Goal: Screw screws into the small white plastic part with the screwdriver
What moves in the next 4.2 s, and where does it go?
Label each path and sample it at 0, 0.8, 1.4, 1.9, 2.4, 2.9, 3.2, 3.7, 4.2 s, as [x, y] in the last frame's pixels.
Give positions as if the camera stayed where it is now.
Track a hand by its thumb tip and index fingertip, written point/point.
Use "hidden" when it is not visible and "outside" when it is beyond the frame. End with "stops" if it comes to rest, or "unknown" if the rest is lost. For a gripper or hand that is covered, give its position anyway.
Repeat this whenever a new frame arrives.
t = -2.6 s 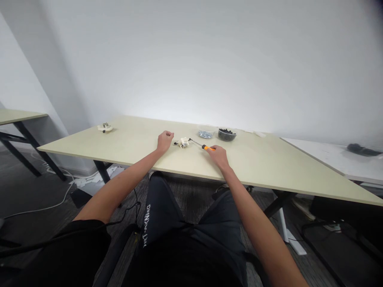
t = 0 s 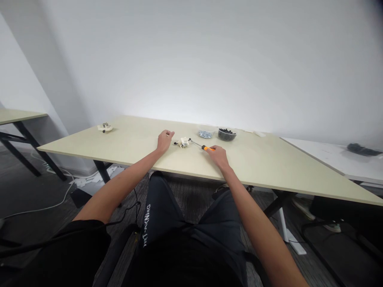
orange and black screwdriver: [203, 147] [205, 144] [199, 147] [197, 146] stops
small white plastic part: [183, 143] [181, 141] [177, 139] [174, 138] stops
left hand: [173, 132]/[171, 137] [184, 142]/[182, 138] [176, 137]/[176, 138] [171, 134]/[171, 138] stops

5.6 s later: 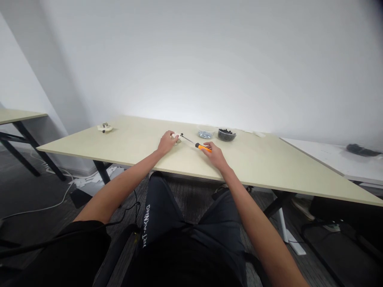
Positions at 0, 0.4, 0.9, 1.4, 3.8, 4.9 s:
left hand: [178, 136]/[175, 135] [178, 136]/[176, 135] [179, 137]/[176, 136] [180, 136]/[176, 134] [166, 169]/[165, 163] unknown

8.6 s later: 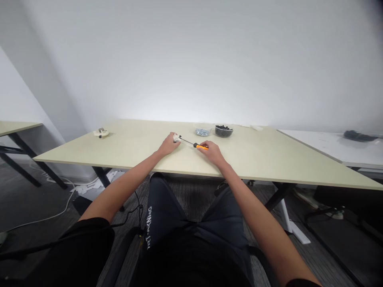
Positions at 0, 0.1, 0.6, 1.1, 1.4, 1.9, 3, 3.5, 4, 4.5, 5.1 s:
orange and black screwdriver: [195, 145] [195, 145] [196, 145] [195, 144] [196, 140] stops
right hand: [199, 148]/[200, 146] [199, 147]/[200, 146] [199, 147]/[201, 145] [200, 151]/[201, 142] [202, 145]/[205, 139] [203, 144]/[206, 137] [202, 142]/[205, 143] [200, 145]/[203, 145] [202, 142]/[206, 141] [203, 141]/[205, 145] [204, 141]/[207, 141]

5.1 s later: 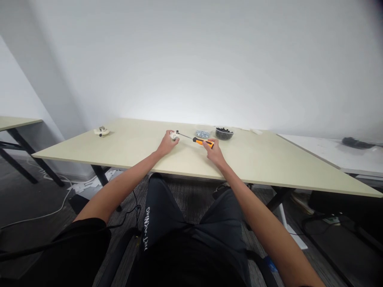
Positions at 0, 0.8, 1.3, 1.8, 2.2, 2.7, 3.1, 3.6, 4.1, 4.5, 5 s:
left hand: [179, 139]/[174, 132] [178, 139]/[174, 133] [178, 138]/[173, 132] [178, 139]/[173, 132] [176, 136]/[169, 126] [174, 138]/[168, 133] stops

